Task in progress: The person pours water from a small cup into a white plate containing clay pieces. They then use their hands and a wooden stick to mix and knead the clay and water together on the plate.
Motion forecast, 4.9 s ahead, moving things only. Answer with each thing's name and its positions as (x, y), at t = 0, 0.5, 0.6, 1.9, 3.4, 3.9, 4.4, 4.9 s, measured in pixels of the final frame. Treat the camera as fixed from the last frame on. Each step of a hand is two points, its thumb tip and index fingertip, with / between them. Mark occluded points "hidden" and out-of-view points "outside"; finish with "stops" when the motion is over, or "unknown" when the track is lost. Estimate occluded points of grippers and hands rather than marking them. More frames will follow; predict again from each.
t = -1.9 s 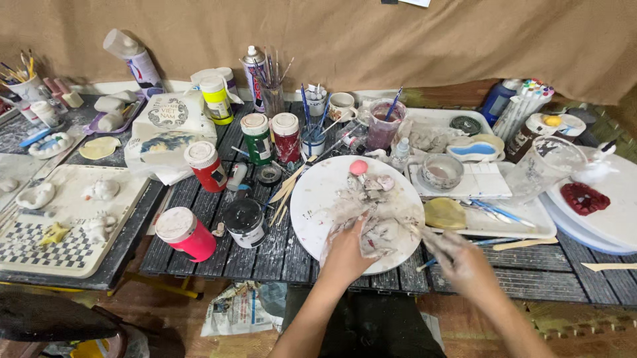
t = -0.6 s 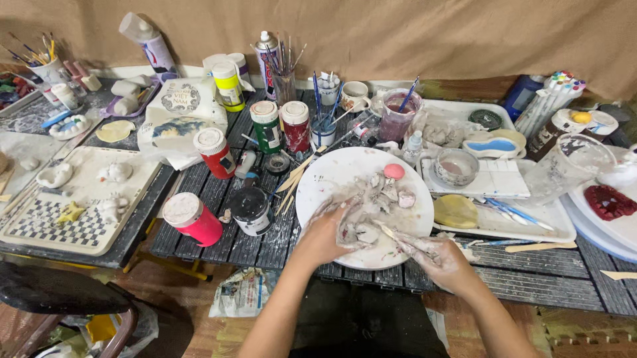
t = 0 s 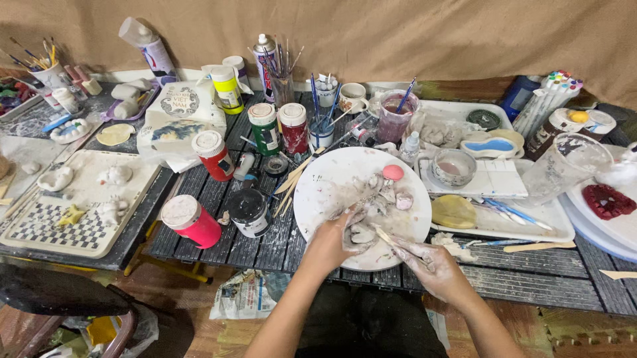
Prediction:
wooden sculpting stick: (390, 241) (393, 244) (395, 238) (370, 253) (390, 247) (383, 235) (384, 235) (383, 240)
grey clay lump: (361, 234) (353, 234) (354, 234) (343, 232) (362, 234) (358, 231) (355, 229) (352, 226)
left hand: (361, 251)/(354, 205) (353, 251)/(342, 203) (352, 250)/(341, 202) (342, 247)/(333, 202) (361, 254)/(361, 211) (360, 246)/(358, 214) (353, 245)/(354, 212) (348, 244)/(351, 211)
right hand: (402, 256)/(392, 239) (412, 262)/(402, 247) (410, 259)/(402, 242) (379, 265)/(374, 254) (416, 277)/(408, 257) (407, 258)/(397, 238) stops

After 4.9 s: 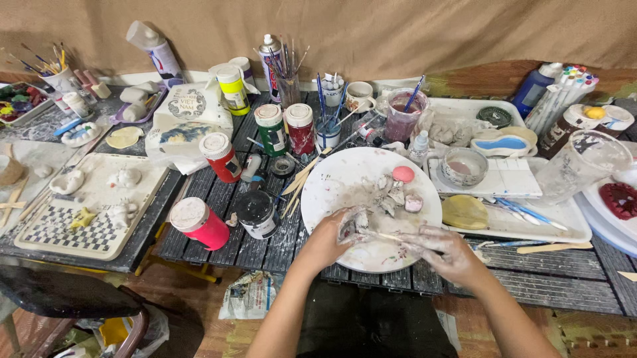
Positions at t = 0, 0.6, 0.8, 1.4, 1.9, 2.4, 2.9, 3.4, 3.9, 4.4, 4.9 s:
wooden sculpting stick: (392, 238) (398, 220) (389, 230) (403, 233) (392, 230) (402, 220) (393, 246) (404, 246) (405, 243) (419, 231) (404, 238)
grey clay lump: (360, 224) (360, 224) (360, 222) (360, 222) (360, 222) (361, 224) (369, 225) (375, 223) (374, 222) (370, 221) (369, 221)
left hand: (357, 242)/(359, 209) (353, 242)/(354, 209) (354, 242)/(356, 209) (353, 239)/(353, 209) (352, 240)/(354, 208) (357, 242)/(355, 210) (373, 242)/(362, 214) (373, 244)/(378, 214) (374, 241)/(366, 204) (363, 237)/(364, 203) (355, 233)/(353, 208)
right hand: (418, 252)/(403, 238) (422, 235)/(406, 218) (420, 240)/(410, 225) (429, 240)/(417, 229) (418, 233)/(404, 223) (421, 230)/(410, 215) (404, 266)/(401, 249) (417, 264)/(415, 246) (423, 256)/(415, 241) (440, 256)/(435, 236) (420, 259)/(414, 242)

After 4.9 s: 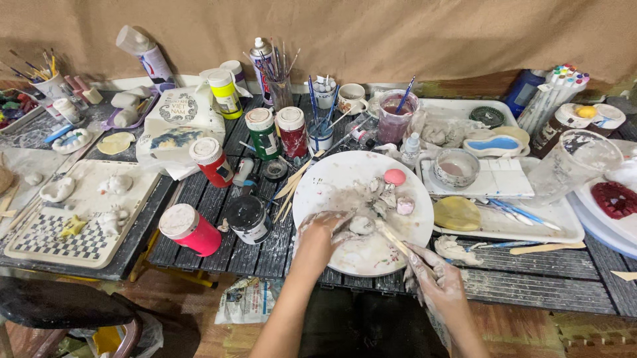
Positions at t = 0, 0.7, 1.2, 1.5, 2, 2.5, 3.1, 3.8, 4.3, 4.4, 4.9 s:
wooden sculpting stick: (397, 243) (394, 243) (416, 241) (416, 242) (394, 238) (377, 235) (362, 242) (360, 244) (366, 241) (367, 239) (376, 244)
grey clay lump: (361, 226) (361, 224) (365, 226) (362, 230) (356, 228) (353, 219) (350, 222) (346, 224) (348, 224) (349, 224) (352, 218)
left hand: (348, 238)/(345, 214) (359, 243)/(354, 209) (359, 244)/(360, 215) (355, 245)/(357, 213) (356, 235)/(361, 219) (345, 228)/(347, 210) (342, 229)/(344, 207) (339, 231)/(335, 208) (344, 228)/(347, 203) stops
right hand: (413, 263)/(407, 247) (408, 262)/(404, 247) (433, 262)/(429, 246) (438, 259)/(435, 246) (416, 261)/(412, 247) (395, 263)/(394, 247) (370, 280)/(370, 267) (370, 277)/(370, 255) (382, 279)/(383, 262) (384, 281)/(384, 265) (384, 277)/(386, 247)

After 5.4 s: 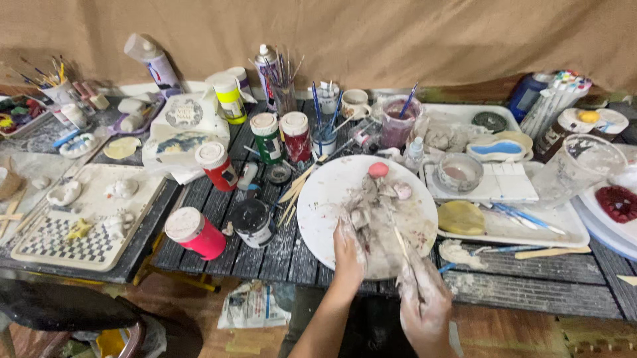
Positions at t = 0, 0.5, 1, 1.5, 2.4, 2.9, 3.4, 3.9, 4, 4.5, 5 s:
wooden sculpting stick: (402, 245) (384, 239) (375, 235) (396, 239) (401, 239) (390, 234) (389, 247) (395, 238) (386, 233) (392, 248) (397, 229)
grey clay lump: (358, 218) (363, 217) (363, 217) (365, 222) (368, 222) (371, 235) (370, 231) stops
left hand: (351, 226)/(346, 209) (359, 221)/(360, 199) (355, 229)/(354, 210) (352, 225)/(363, 211) (348, 220)/(364, 206) (356, 218)/(385, 216) (353, 218)/(376, 215) (353, 221)/(373, 216) (352, 215)/(378, 216) (349, 216)/(375, 210) (351, 219)/(374, 211)
right hand: (403, 272)/(403, 248) (394, 271)/(394, 252) (388, 273)/(386, 252) (412, 263)/(407, 242) (412, 269)/(406, 247) (429, 264)/(427, 252) (442, 267)/(433, 257) (431, 256)/(422, 245) (429, 257)/(420, 246) (428, 261)/(424, 255) (424, 252)/(423, 248)

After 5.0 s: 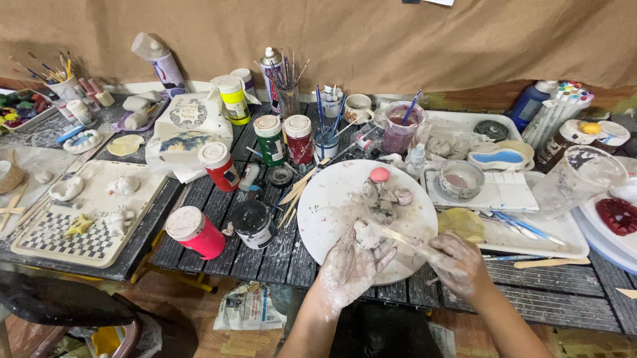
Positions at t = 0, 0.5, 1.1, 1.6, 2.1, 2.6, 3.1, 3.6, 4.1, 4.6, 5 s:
wooden sculpting stick: (398, 237) (392, 257) (387, 257) (407, 251) (400, 240) (401, 246) (396, 263) (395, 237) (382, 246) (392, 249) (382, 250)
left hand: (352, 226)/(375, 218) (349, 222)/(373, 217) (352, 225)/(378, 222) (349, 227)/(375, 220) (355, 231)/(374, 224) (353, 230)/(375, 218) (355, 238)/(380, 221) (351, 233)/(364, 220) (349, 229)/(366, 218) (341, 228)/(367, 215) (340, 226)/(369, 214)
right hand: (425, 260)/(423, 256) (415, 266)/(413, 261) (412, 271)/(412, 265) (419, 273)/(418, 263) (409, 269)/(412, 267) (417, 266)/(411, 255) (415, 274)/(408, 254) (409, 264)/(402, 251) (400, 270)/(392, 257) (402, 269)/(393, 258) (406, 278)/(401, 260)

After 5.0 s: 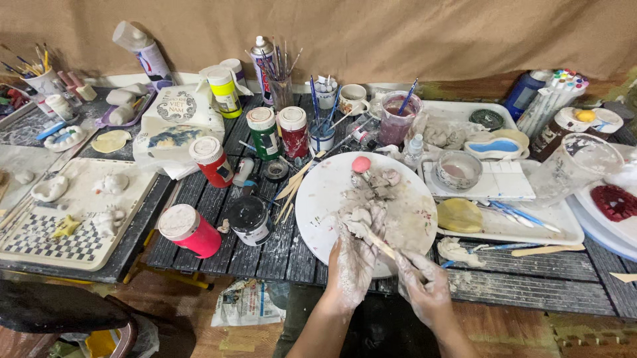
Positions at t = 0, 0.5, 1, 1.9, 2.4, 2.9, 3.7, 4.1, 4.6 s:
wooden sculpting stick: (380, 244) (397, 236) (389, 246) (397, 239) (431, 212) (418, 200) (402, 195) (396, 194) (404, 193)
grey clay lump: (358, 221) (360, 224) (366, 225) (354, 218) (370, 225) (375, 230) (371, 233) (376, 238) (382, 228)
left hand: (338, 220)/(367, 208) (342, 227)/(359, 218) (349, 226)/(373, 220) (347, 235)/(348, 218) (379, 242)/(360, 211) (381, 252)/(363, 220) (371, 259)/(368, 220) (375, 264)/(373, 222) (377, 265)/(374, 215)
right hand: (404, 271)/(399, 253) (415, 264)/(408, 249) (417, 268)/(413, 253) (410, 261)/(406, 250) (425, 242)/(408, 230) (401, 238)/(409, 211) (403, 237)/(404, 206) (408, 237)/(405, 206) (400, 235)/(395, 200)

